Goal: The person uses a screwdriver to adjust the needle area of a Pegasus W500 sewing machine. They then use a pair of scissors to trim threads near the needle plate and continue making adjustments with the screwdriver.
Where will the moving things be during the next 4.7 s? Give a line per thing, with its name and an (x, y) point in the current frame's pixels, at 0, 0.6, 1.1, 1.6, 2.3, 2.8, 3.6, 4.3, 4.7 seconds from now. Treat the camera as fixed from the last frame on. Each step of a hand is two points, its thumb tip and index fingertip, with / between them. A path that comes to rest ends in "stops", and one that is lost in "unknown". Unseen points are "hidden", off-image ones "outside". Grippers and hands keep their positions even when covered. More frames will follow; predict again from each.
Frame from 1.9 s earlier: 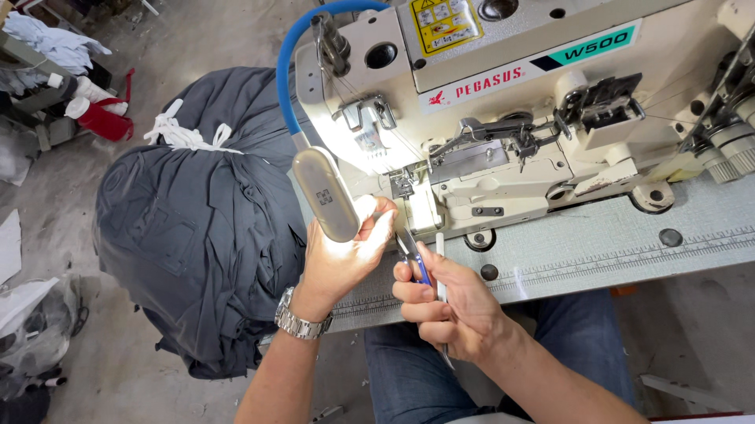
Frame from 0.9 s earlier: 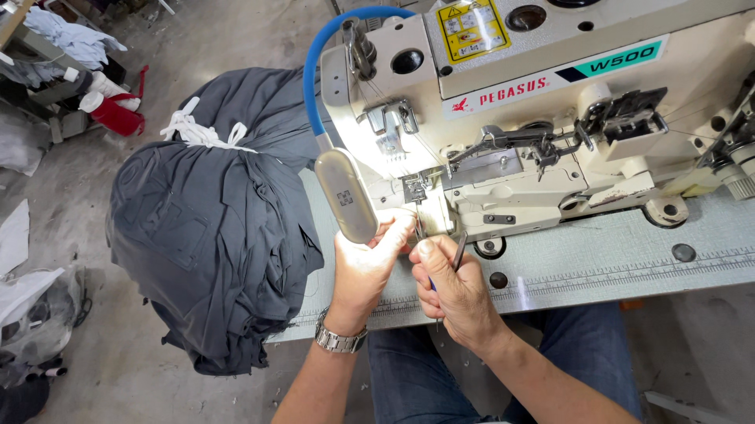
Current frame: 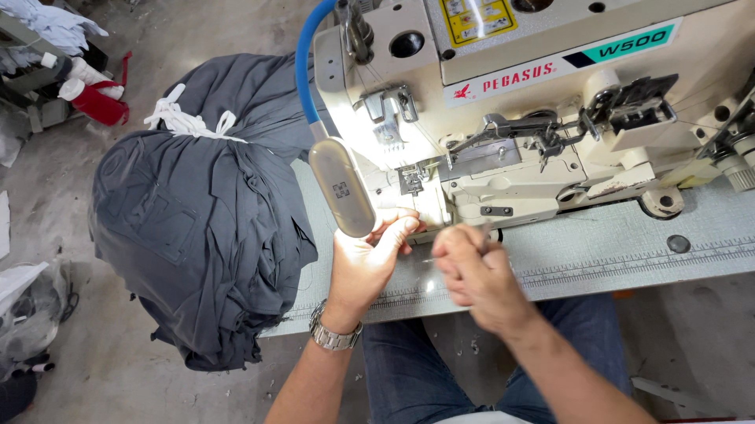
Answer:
blue thread snips: (480, 249) (547, 242) stops
long metal tweezers: (481, 239) (584, 263) (494, 251) (442, 259) (443, 256) (450, 251) (441, 259) (467, 233) (467, 198)
left hand: (415, 219)/(418, 217) (369, 207)/(358, 228) (391, 211)/(400, 200) (389, 214)/(390, 202) (389, 215)/(391, 209) (388, 216)/(394, 211) (384, 214)/(388, 208) (314, 218)/(294, 198) (407, 199)/(394, 179)
right hand: (447, 232)/(435, 256) (593, 264)/(574, 231) (449, 241)/(446, 232) (403, 239)/(407, 224) (404, 236)/(408, 223) (413, 233)/(417, 218) (397, 238)/(402, 224) (432, 221)/(431, 209) (427, 196)/(426, 184)

